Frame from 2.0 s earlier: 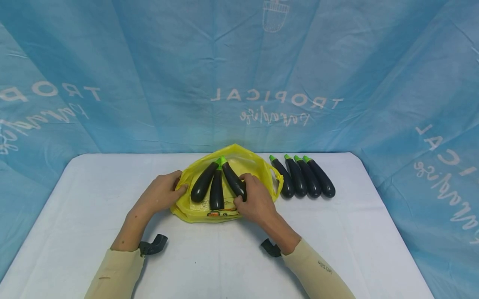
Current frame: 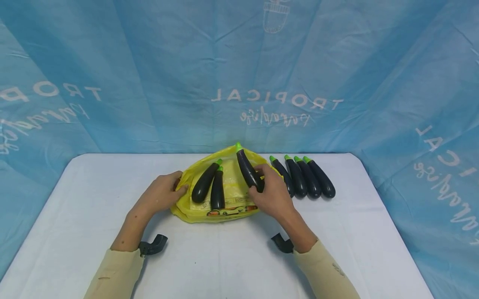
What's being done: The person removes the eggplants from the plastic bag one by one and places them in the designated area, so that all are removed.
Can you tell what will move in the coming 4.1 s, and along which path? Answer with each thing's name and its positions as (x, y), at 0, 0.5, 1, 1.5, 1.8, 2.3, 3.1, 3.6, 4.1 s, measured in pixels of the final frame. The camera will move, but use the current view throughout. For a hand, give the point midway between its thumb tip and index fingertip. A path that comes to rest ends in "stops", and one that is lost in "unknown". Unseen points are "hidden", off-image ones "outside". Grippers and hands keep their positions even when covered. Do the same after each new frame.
dark purple eggplant with green stem: (249, 169) (256, 165) (260, 163) (268, 159) (273, 157) (278, 156) (288, 155) (298, 154) (308, 153)
right hand: (248, 177) (255, 172) (260, 170) (267, 167) (272, 165) (277, 164) (288, 163) (299, 162) (308, 161)

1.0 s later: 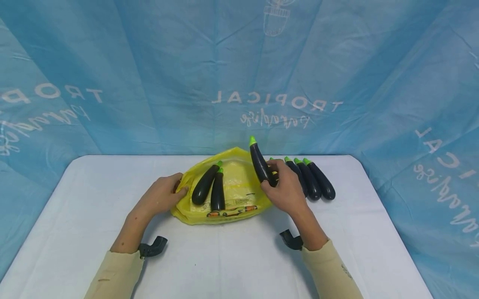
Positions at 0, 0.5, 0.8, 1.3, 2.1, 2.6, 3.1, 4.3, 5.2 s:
dark purple eggplant with green stem: (260, 164) (268, 161) (273, 159) (278, 158) (288, 157) (298, 155) (308, 155) (331, 165) (331, 174)
right hand: (260, 171) (268, 169) (272, 167) (277, 165) (288, 165) (299, 164) (308, 163) (332, 171) (335, 180)

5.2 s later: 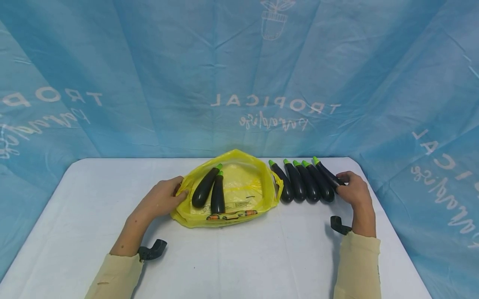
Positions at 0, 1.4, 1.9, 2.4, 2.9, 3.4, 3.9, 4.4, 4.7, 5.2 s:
left hand: (182, 190) (182, 192) (182, 192) (182, 192) (182, 191) (182, 192) (182, 192) (184, 190) (181, 190) (181, 179)
right hand: (334, 182) (330, 178) (330, 177) (330, 178) (331, 177) (329, 175) (328, 169) (317, 164) (308, 164) (291, 165)

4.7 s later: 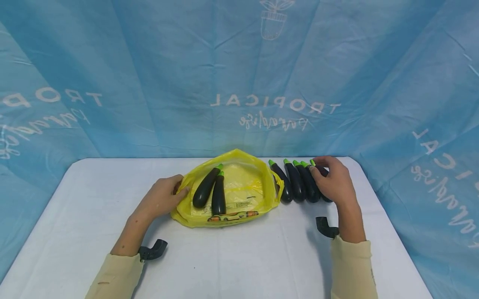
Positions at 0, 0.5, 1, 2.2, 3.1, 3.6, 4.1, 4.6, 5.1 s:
dark purple eggplant with green stem: (219, 194) (219, 194) (219, 194) (219, 194) (217, 194) (218, 194) (220, 193) (224, 191) (229, 188)
left hand: (181, 190) (181, 179) stops
right hand: (308, 164) (291, 165) (268, 172) (223, 183) (210, 190) (212, 191) (214, 193) (218, 187) (223, 184)

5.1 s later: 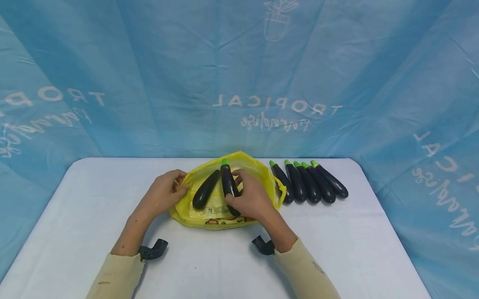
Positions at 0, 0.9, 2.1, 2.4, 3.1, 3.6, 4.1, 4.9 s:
dark purple eggplant with green stem: (230, 189) (274, 183) (339, 167) (341, 167) (343, 171) (339, 176) (338, 178) (340, 180)
right hand: (225, 185) (270, 181) (336, 162) (339, 163) (343, 169) (340, 175) (339, 178) (343, 173)

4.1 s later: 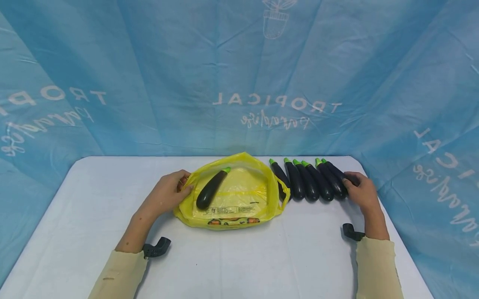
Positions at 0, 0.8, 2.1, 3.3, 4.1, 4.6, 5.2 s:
right hand: (340, 176) (343, 170) (286, 173) (213, 176) (213, 178) (212, 181) (210, 192)

